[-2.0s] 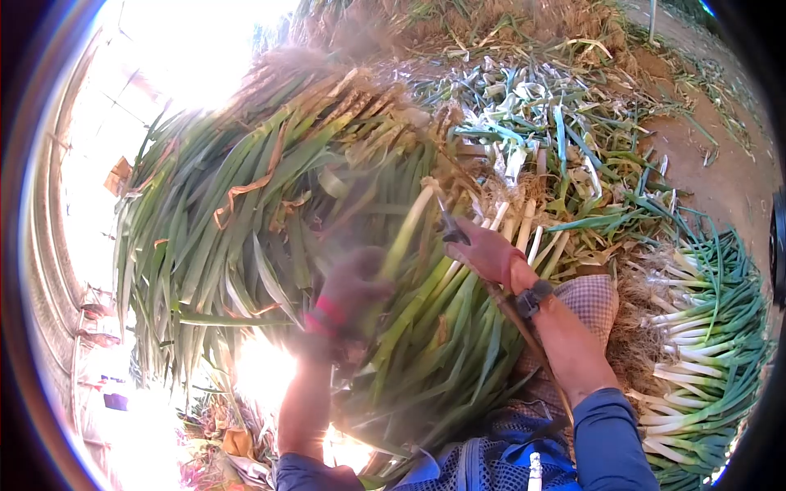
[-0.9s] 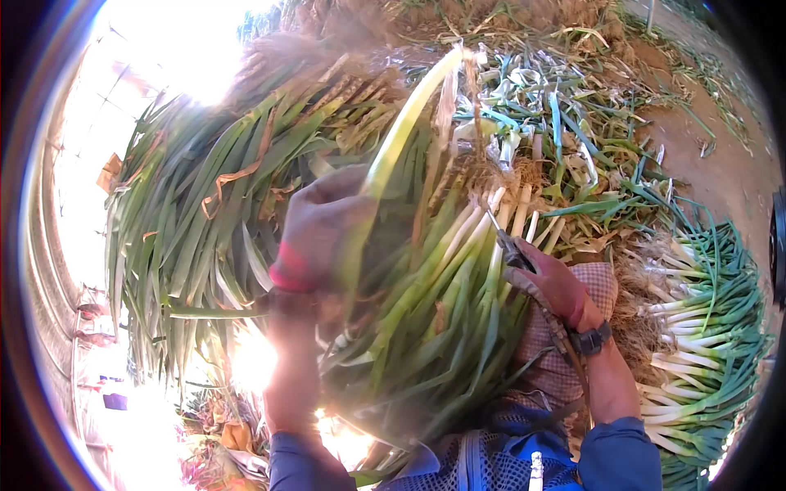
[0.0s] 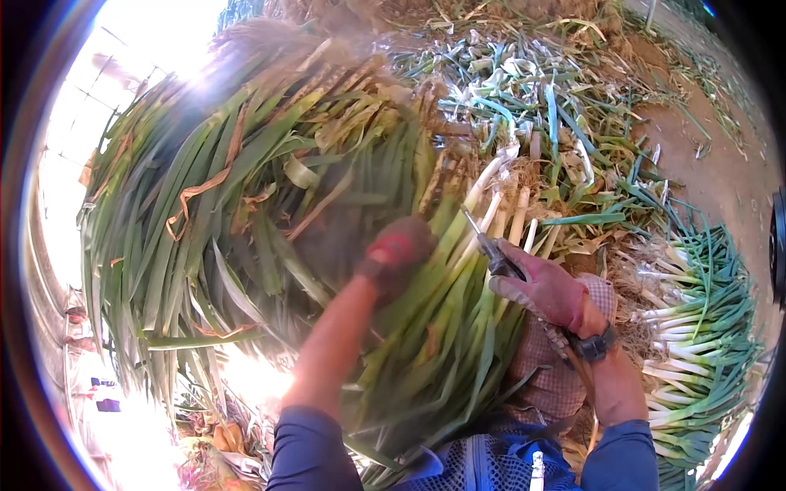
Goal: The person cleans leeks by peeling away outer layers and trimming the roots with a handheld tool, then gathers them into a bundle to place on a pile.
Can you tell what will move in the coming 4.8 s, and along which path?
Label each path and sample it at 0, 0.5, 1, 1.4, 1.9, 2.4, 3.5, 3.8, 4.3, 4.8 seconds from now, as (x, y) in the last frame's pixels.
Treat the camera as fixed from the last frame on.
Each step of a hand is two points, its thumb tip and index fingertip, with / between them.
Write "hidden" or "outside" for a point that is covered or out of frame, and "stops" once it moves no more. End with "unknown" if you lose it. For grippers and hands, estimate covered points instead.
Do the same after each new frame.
air blow gun with hose: (494, 254) (470, 254) (471, 227) (468, 188) (471, 197) (502, 271) (455, 254) (461, 231) (480, 199) (482, 270)
thick leek: (440, 227) (439, 233) (435, 227) (432, 211) (428, 211) (427, 234) (461, 290) (433, 297) stops
left hand: (435, 236)/(426, 234) (451, 256)/(446, 262) (447, 254)/(446, 258) (429, 245)/(432, 241) (442, 250)/(426, 237) (440, 271)/(422, 265) (469, 292)/(459, 286) (450, 273)/(449, 275) (412, 263)/(403, 244) (416, 286)/(409, 274)
right hand: (496, 280)/(502, 242) (470, 275)/(467, 247) (469, 241)/(478, 222) (462, 197)/(469, 183) (465, 208)/(471, 193) (498, 302)/(505, 253) (447, 272)/(451, 250) (458, 247)/(465, 230) (475, 210)/(484, 192) (487, 298)/(484, 255)

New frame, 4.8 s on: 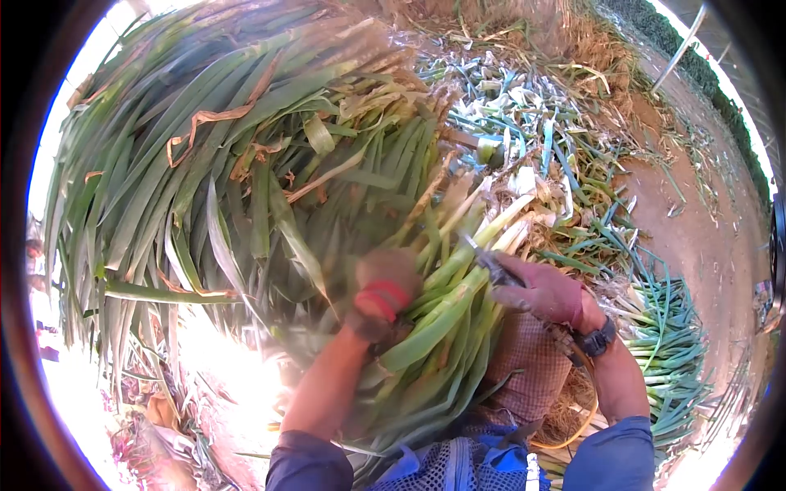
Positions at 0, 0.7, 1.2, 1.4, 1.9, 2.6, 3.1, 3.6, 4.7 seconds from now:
air blow gun with hose: (494, 268) (451, 279) (455, 247) (458, 234) (466, 235) (452, 247) (456, 201) (489, 251) (496, 283)
left hand: (416, 275)/(407, 262) (438, 297)/(428, 290) (426, 290)/(416, 287) (422, 288)/(414, 285) (419, 281)/(414, 277) (422, 282)/(417, 278) (413, 274)/(393, 252) (420, 282)/(387, 267) (401, 278)/(379, 261)
right hand: (499, 293)/(493, 254) (461, 298)/(451, 278) (458, 262)/(457, 241) (459, 246)/(463, 233) (471, 246)/(467, 219) (451, 261)/(454, 240) (450, 213)/(460, 196) (490, 270)/(492, 242) (495, 310)/(484, 268)

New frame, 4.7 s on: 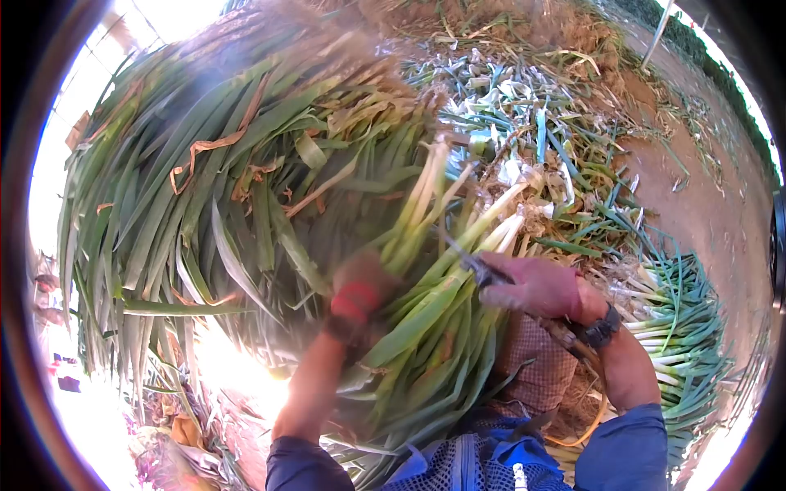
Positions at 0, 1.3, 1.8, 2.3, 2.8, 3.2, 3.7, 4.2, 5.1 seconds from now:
air blow gun with hose: (484, 271) (578, 315) hidden hidden hidden hidden (581, 318) stops
bundle of peeled leeks: hidden hidden (458, 240) (473, 232) (475, 231) (471, 219) (438, 219) (435, 205) (468, 196)
left hand: (399, 277)/(378, 263) (430, 243)/(418, 237) (453, 114)/(451, 116) (464, 220)/(453, 216) (461, 235)/(453, 234) (450, 236)/(443, 243) (431, 233)/(410, 212) (435, 219)/(415, 210) (450, 228)/(448, 176)
right hand: (486, 299)/(475, 259) (583, 310)/(587, 294) (508, 234)/(509, 256) (502, 214)/(500, 231) (501, 213)/(500, 226) (498, 197)/(488, 204) (440, 203)/(438, 205) (448, 185)/(433, 185) (505, 197)/(485, 198)

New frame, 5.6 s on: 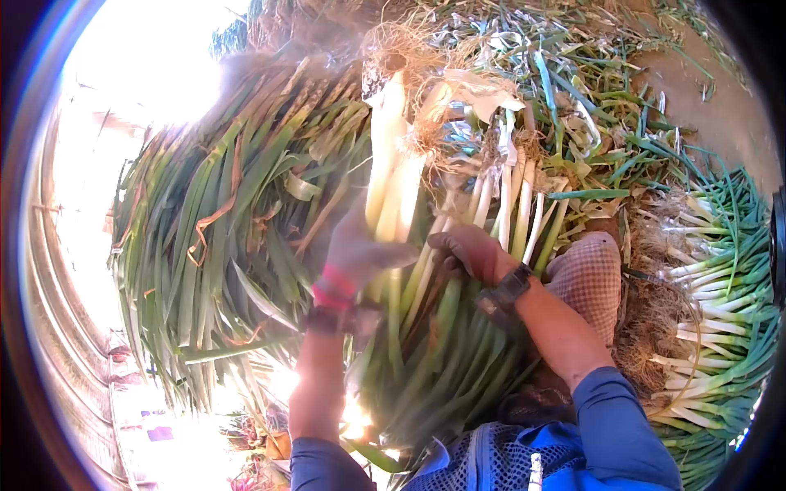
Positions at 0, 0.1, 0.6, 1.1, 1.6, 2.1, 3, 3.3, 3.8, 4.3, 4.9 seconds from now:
bundle of peeled leeks: (392, 209) (380, 217) (341, 243) (335, 257) (346, 253) (377, 254) (392, 326) (392, 327) (397, 326) (397, 316) (402, 309)
left hand: (412, 243)/(396, 187) (399, 251)/(383, 195) (363, 270)/(345, 213) (365, 281)/(349, 224) (366, 277)/(345, 225) (414, 287)/(370, 222) (406, 341)/(365, 301) (403, 343)/(361, 304) (416, 344)/(367, 301) (415, 332)/(378, 301) (412, 330)/(379, 299)
right hand: (431, 234)/(432, 249) (426, 226)/(426, 237) (417, 211)/(433, 211) (429, 230)/(433, 233) (436, 243)/(437, 241) (386, 245)/(375, 219) (435, 141)/(445, 143) (560, 21)/(560, 38) (481, 193)/(483, 186) (408, 220)/(428, 208) (410, 249)/(425, 215)

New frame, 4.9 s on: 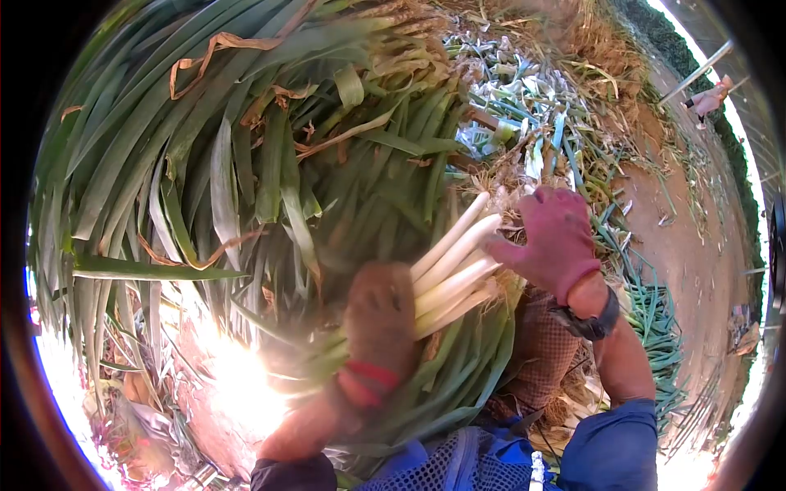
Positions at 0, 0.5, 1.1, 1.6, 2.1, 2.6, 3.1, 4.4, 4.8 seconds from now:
bundle of peeled leeks: (436, 288) (440, 287) (439, 292) (415, 279) (398, 291) (463, 273) (622, 463) (613, 401) (613, 401)
left hand: (415, 314)/(397, 266) (418, 314)/(399, 265) (417, 318)/(401, 260) (392, 326)/(393, 254) (400, 323)/(395, 262) (494, 309)/(537, 245) (682, 424)/(710, 417) (509, 291)/(509, 262) (514, 286)/(519, 258)
right hand: (498, 231)/(529, 207) (617, 139)/(629, 140) (471, 309)/(436, 251) (456, 283)/(425, 252) (446, 286)/(433, 272) (560, 247)/(572, 246) (618, 466)/(623, 462) (617, 367)/(617, 366) (635, 307)/(630, 310)

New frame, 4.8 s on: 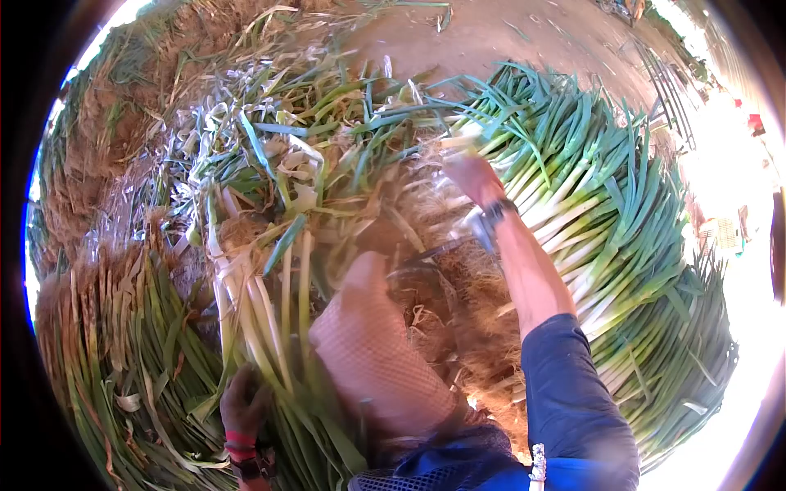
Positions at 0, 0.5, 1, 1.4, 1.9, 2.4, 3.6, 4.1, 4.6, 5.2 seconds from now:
small bunch of peeled leeks: (264, 338) (264, 338) (264, 338) (264, 338) (273, 348) (254, 364) (250, 347) (251, 356) (248, 356) (262, 352)
left hand: (265, 388)/(248, 364) (253, 392)/(242, 373) (249, 374)/(231, 357) (185, 304)/(158, 290) (276, 362)/(240, 342) (226, 366)/(219, 347) (271, 372)/(233, 335) (279, 382)/(244, 337) (276, 381)/(243, 339) (230, 348)/(216, 337)
right hand: (446, 168)/(451, 171) (274, 196)/(289, 189) (281, 304)/(302, 298) (279, 302)/(288, 302) (276, 320)/(287, 307) (258, 335)/(254, 329) (249, 355)/(282, 339) (271, 330)/(282, 317) (248, 304)/(279, 304) (255, 335)/(253, 338)

